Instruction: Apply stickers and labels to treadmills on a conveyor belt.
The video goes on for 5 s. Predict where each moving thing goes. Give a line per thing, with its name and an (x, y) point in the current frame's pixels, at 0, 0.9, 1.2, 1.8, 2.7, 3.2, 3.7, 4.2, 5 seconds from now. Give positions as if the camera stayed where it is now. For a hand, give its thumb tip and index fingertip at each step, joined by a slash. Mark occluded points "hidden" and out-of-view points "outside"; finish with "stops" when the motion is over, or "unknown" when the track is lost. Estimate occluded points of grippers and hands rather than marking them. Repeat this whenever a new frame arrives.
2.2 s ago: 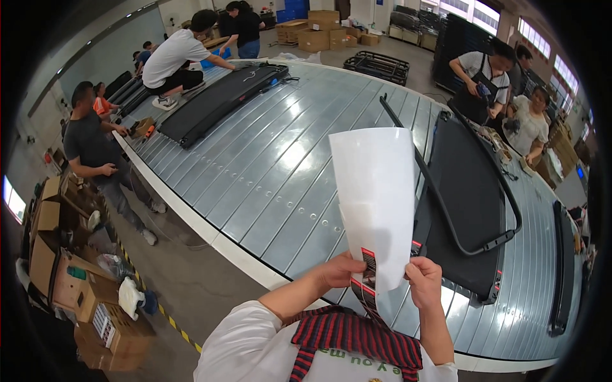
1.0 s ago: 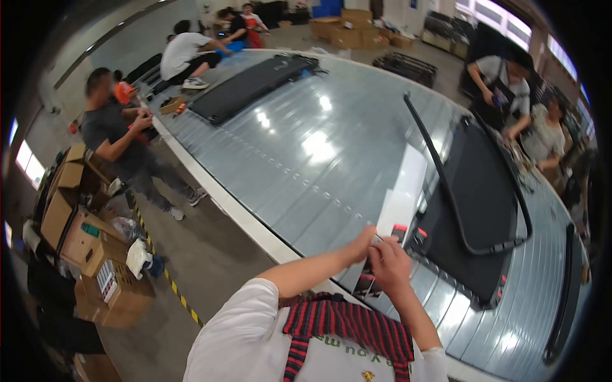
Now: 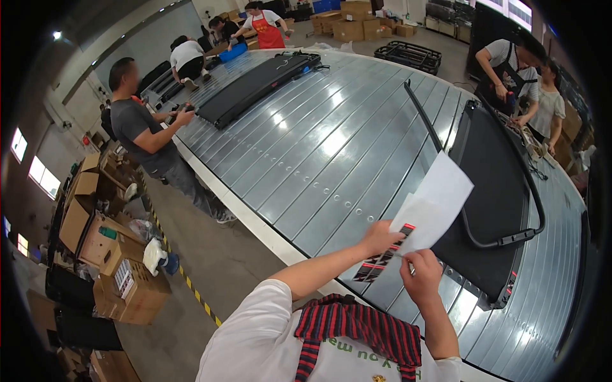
white sticker backing sheet: (435, 202) (366, 276) (383, 273) (398, 281) (408, 279) (405, 276) (410, 277) stops
strip of red and black warning labels: (392, 239) (360, 249) hidden hidden hidden hidden hidden hidden hidden
QR code sticker: hidden (425, 234) (420, 232) (430, 241) (437, 243) stops
left hand: (403, 236)/(401, 231) (362, 249)/(361, 252) (382, 247)/(382, 248) (395, 256)/(395, 258) (407, 256)/(405, 256) (403, 253)/(402, 255) (410, 255)/(410, 256) stops
right hand: (407, 260)/(409, 257) (431, 237)/(431, 240) (426, 234)/(426, 237) (435, 244)/(435, 247) (442, 245)/(442, 249) stops

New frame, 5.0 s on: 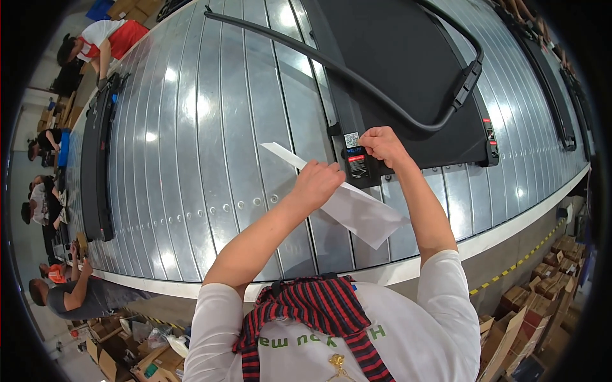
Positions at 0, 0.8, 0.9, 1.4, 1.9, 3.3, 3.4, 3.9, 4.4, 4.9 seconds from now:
white sticker backing sheet: (349, 205) (335, 216) (332, 217) (325, 219) (225, 196) outside outside outside outside outside
strip of red and black warning labels: hidden hidden hidden hidden (237, 223) (260, 335) (260, 337) (244, 367) (203, 345) (191, 346)
QR code sticker: (352, 143) (337, 141) (336, 141) (330, 137) hidden hidden hidden hidden hidden hidden
left hand: (330, 182)/(331, 183) (329, 181)/(328, 180) (327, 182)/(326, 181) (323, 178)/(321, 177) (243, 225)/(243, 214) (257, 338)/(251, 334) (256, 341)/(252, 337) (246, 377)/(247, 371) outside/(229, 379) outside
right hand: (361, 142)/(362, 144) (346, 138)/(347, 141) (344, 138)/(344, 141) (340, 135)/(344, 133) (350, 132)/(359, 117) (278, 328)/(270, 324) (275, 331)/(272, 328) (243, 363)/(242, 358) (202, 344)/(202, 340) (190, 346)/(190, 342)

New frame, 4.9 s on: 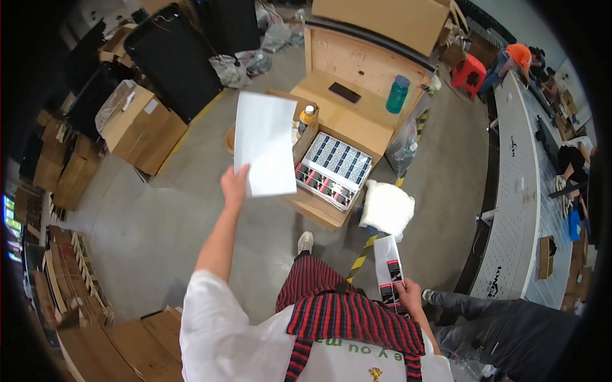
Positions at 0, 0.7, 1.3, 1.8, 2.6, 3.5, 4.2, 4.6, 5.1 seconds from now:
white sticker backing sheet: (266, 145) (279, 126) (307, 112) (307, 112) (307, 112) hidden hidden hidden hidden
strip of red and black warning labels: (392, 275) (389, 287) (415, 278) (408, 307) (391, 236) outside outside outside outside
sheet of blue QR code stickers: (338, 159) (338, 159) (338, 159) (334, 152) (424, 124) outside hidden hidden hidden
left hand: (247, 166)/(240, 168) (267, 148)/(257, 131) (339, 209)/(332, 194) (329, 183)/(321, 173) (378, 197)/(383, 195) (443, 374)/(444, 375) outside outside outside
right hand: (396, 284)/(399, 286) (395, 294)/(397, 297) (421, 284)/(420, 290) (413, 315)/(411, 317) (392, 241)/(393, 237) outside outside outside outside

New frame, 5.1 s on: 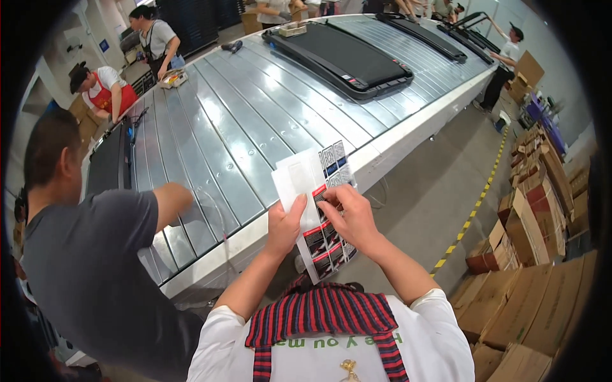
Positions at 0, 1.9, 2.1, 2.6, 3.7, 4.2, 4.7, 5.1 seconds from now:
strip of red and black warning labels: (311, 218) (241, 196) (245, 199) (223, 192) (215, 185) (215, 196) (219, 224) (237, 238)
sheet of blue QR code stickers: (330, 196) (220, 183) (219, 185) (208, 179) (212, 156) (217, 188) (224, 209) (236, 229)
red and black warning sticker: hidden hidden hidden hidden hidden (191, 168) (198, 205) (223, 222)
left hand: (301, 196)/(307, 191) (226, 175)/(235, 180) (225, 179)/(234, 182) (206, 177)/(220, 181) (207, 176)/(209, 178) (219, 200)/(219, 203) (209, 236)/(208, 223) (223, 253)/(222, 237)
right hand: (325, 204)/(330, 196) (238, 174)/(237, 174) (241, 182)/(239, 180) (223, 172)/(225, 172) (211, 180)/(203, 177) (230, 178)/(201, 166) (232, 207)/(204, 198) (258, 219)/(230, 220)

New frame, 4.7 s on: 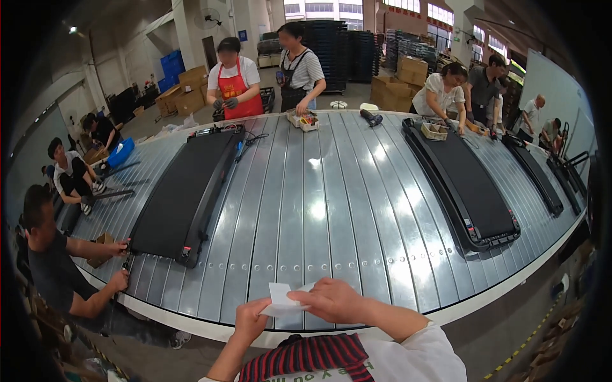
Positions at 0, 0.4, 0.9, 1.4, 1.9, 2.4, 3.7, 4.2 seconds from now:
strip of red and black warning labels: (285, 306) (294, 325) (262, 345) (213, 352) (184, 326) (180, 301) (175, 269) (176, 269)
sheet of blue QR code stickers: (298, 301) (301, 322) (277, 339) (222, 341) (194, 321) (188, 301) (192, 289) (193, 287)
red and black warning sticker: (280, 293) (291, 311) (250, 313) (218, 312) (196, 297) (237, 282) (218, 253) (219, 255)
left hand: (269, 310)/(275, 300) (273, 330)/(281, 318) (258, 351)/(261, 338) (203, 363)/(202, 355) (169, 337)/(171, 332) (167, 297)/(171, 292) (195, 276)/(197, 275) (196, 277)/(198, 277)
right hand: (309, 308)/(291, 295) (325, 323)/(300, 314) (325, 321)/(311, 308) (240, 334)/(233, 309) (215, 316)/(214, 305) (246, 283)/(248, 283) (224, 252)/(227, 254) (226, 253)/(229, 255)

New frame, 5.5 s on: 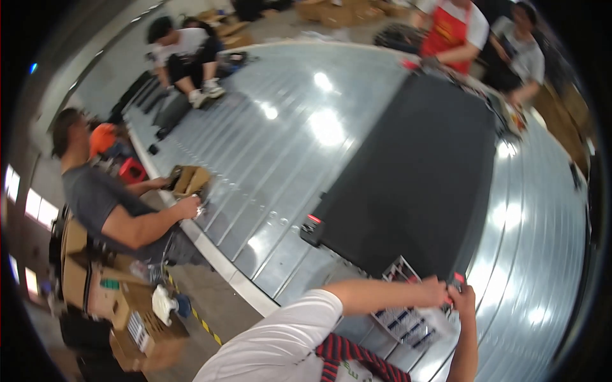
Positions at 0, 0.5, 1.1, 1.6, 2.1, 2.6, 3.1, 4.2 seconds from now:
strip of red and black warning labels: (406, 282) (408, 281) (363, 275) (285, 242) (326, 243) (319, 277) (333, 249) (332, 210)
sheet of blue QR code stickers: (409, 315) (417, 294) (405, 287) (319, 264) (330, 255) (329, 279) (342, 254) (359, 244)
red and black warning sticker: (457, 284) (470, 269) (482, 289) stops
left hand: (432, 303)/(431, 303) (411, 287)/(413, 281) (368, 281)/(372, 270) (283, 243)/(296, 235) (320, 238)/(331, 232) (318, 273)/(327, 265) (339, 245)/(347, 241) (332, 210)/(340, 195)
right hand: (451, 288)/(458, 288) (477, 264)/(474, 272) (416, 295)/(416, 281) (343, 265)/(342, 257) (342, 253)/(345, 247) (336, 275)/(342, 267) (348, 259)/(352, 252) (382, 238)/(377, 238)

